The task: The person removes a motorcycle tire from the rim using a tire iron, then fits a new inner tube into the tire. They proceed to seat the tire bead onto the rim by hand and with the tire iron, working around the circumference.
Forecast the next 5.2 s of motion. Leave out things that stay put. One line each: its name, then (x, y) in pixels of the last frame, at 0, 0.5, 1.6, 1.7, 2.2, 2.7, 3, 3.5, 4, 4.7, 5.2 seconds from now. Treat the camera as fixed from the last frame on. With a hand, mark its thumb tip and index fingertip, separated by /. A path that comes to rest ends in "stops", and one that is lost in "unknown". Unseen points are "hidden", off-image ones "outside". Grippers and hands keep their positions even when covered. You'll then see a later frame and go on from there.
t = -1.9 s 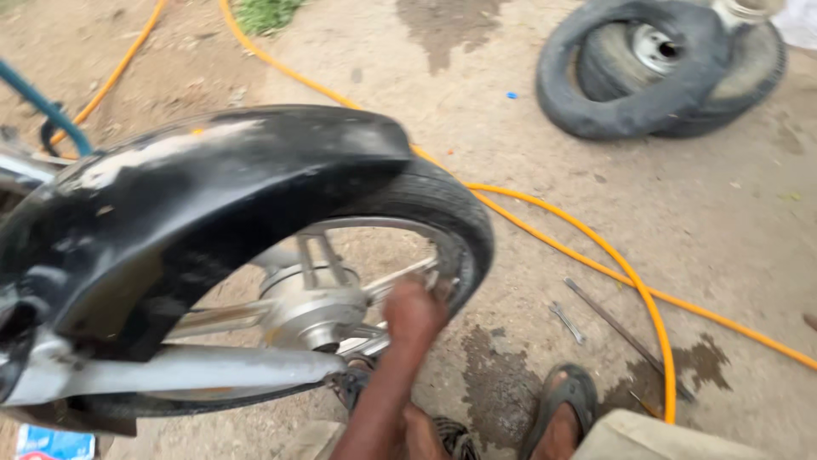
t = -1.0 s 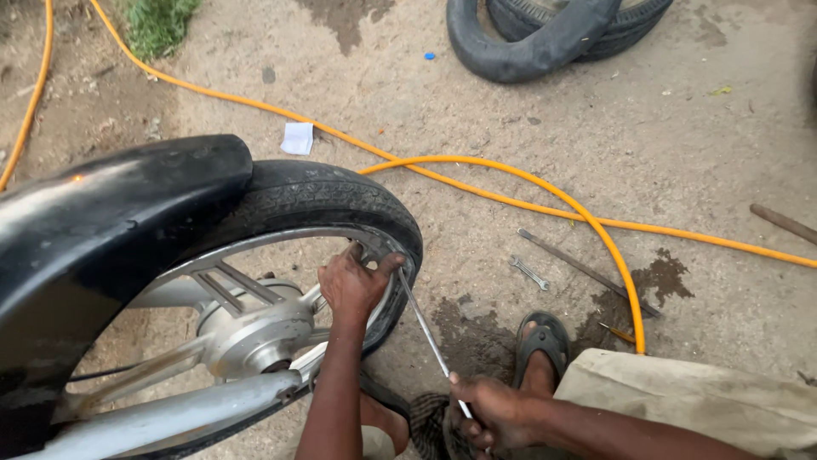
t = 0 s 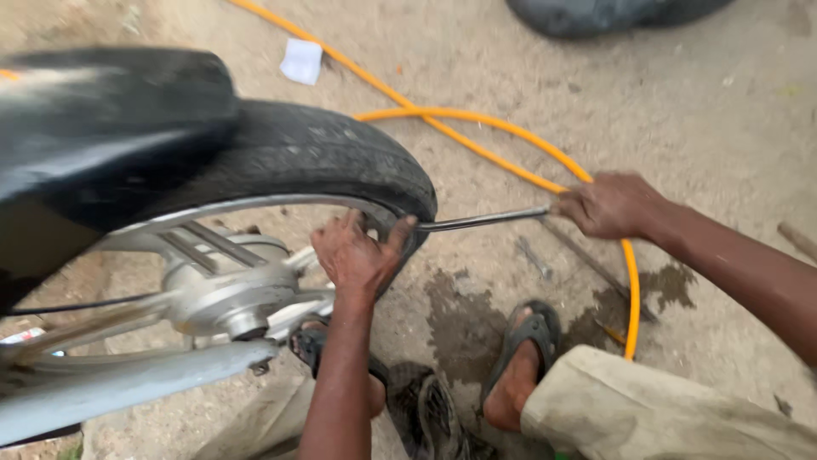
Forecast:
long chrome tire iron: (504, 217) (563, 281) (502, 271) (501, 278) (320, 245) (407, 299) (310, 344) (249, 359) (325, 353) (453, 350) (349, 310)
left hand: (415, 222)/(371, 231) (404, 204)/(359, 176) (251, 121)/(273, 119) (252, 128)/(275, 128) (35, 166)/(49, 145) (245, 290)/(246, 271) (99, 348)/(116, 341) (70, 352)/(94, 327) (92, 344)/(112, 327) (397, 290)/(400, 286) (384, 253)/(383, 254)
right hand: (559, 214)/(572, 220) (593, 265)/(610, 259) (588, 352)/(587, 306) (586, 359)/(587, 313) (420, 321)/(406, 270) (508, 338)/(502, 303) (391, 383)/(375, 346) (328, 387)/(310, 364) (366, 366)/(342, 348) (484, 394)/(476, 362) (432, 322)/(433, 300)

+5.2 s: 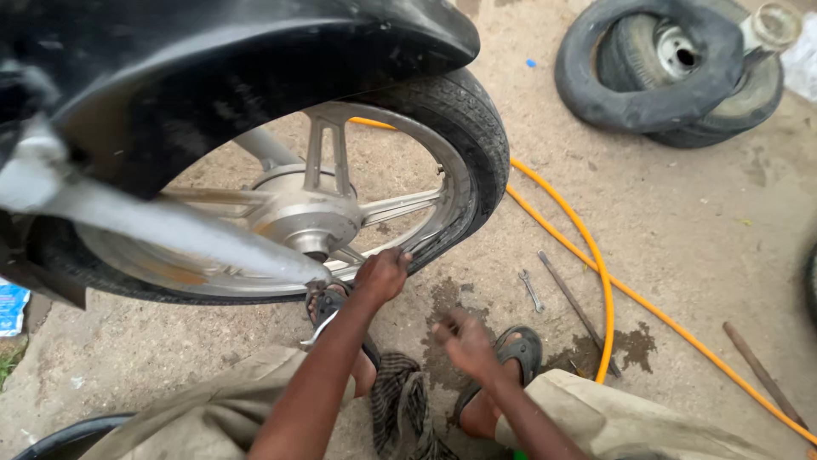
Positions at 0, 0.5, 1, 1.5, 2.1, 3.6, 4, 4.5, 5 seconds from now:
long chrome tire iron: (360, 294) (375, 271) (365, 290) (408, 336) (514, 282) (326, 309) (331, 279) (340, 285) (459, 283)
left hand: (411, 251)/(405, 254) (418, 251)/(408, 257) (419, 255)/(408, 266) (438, 269)/(432, 276) (489, 245)/(485, 251) (369, 283)/(358, 290) (363, 278)/(357, 284) (371, 281)/(369, 286) (394, 291)/(385, 298)
right hand: (434, 326)/(437, 309) (436, 248)/(476, 227) (388, 293)/(398, 299) (410, 345)/(399, 377) (539, 306)/(544, 314) (414, 310)/(420, 309) (385, 259)/(432, 259) (397, 258)/(426, 254) (316, 337)/(317, 342)

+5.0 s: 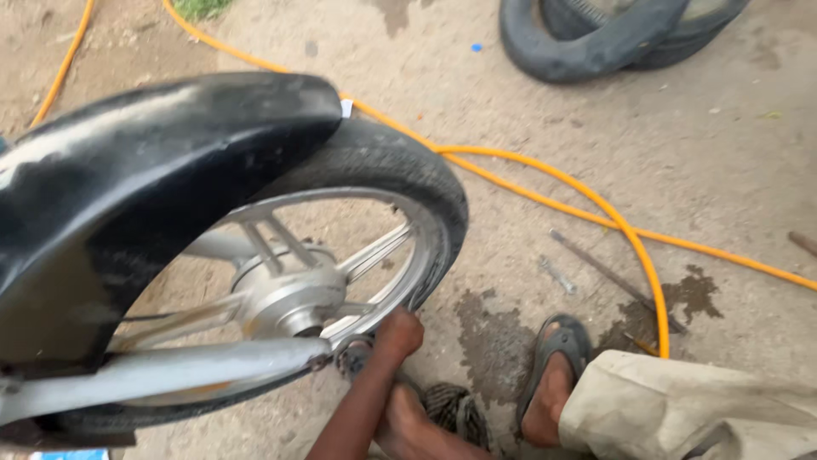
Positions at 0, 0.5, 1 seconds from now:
long chrome tire iron: (475, 290) (589, 248) (529, 241)
left hand: (418, 318)/(412, 327) (501, 269)/(503, 273) (400, 206)/(369, 203)
right hand: (351, 393)/(355, 396) (606, 261)/(595, 243) (534, 269)/(537, 256)

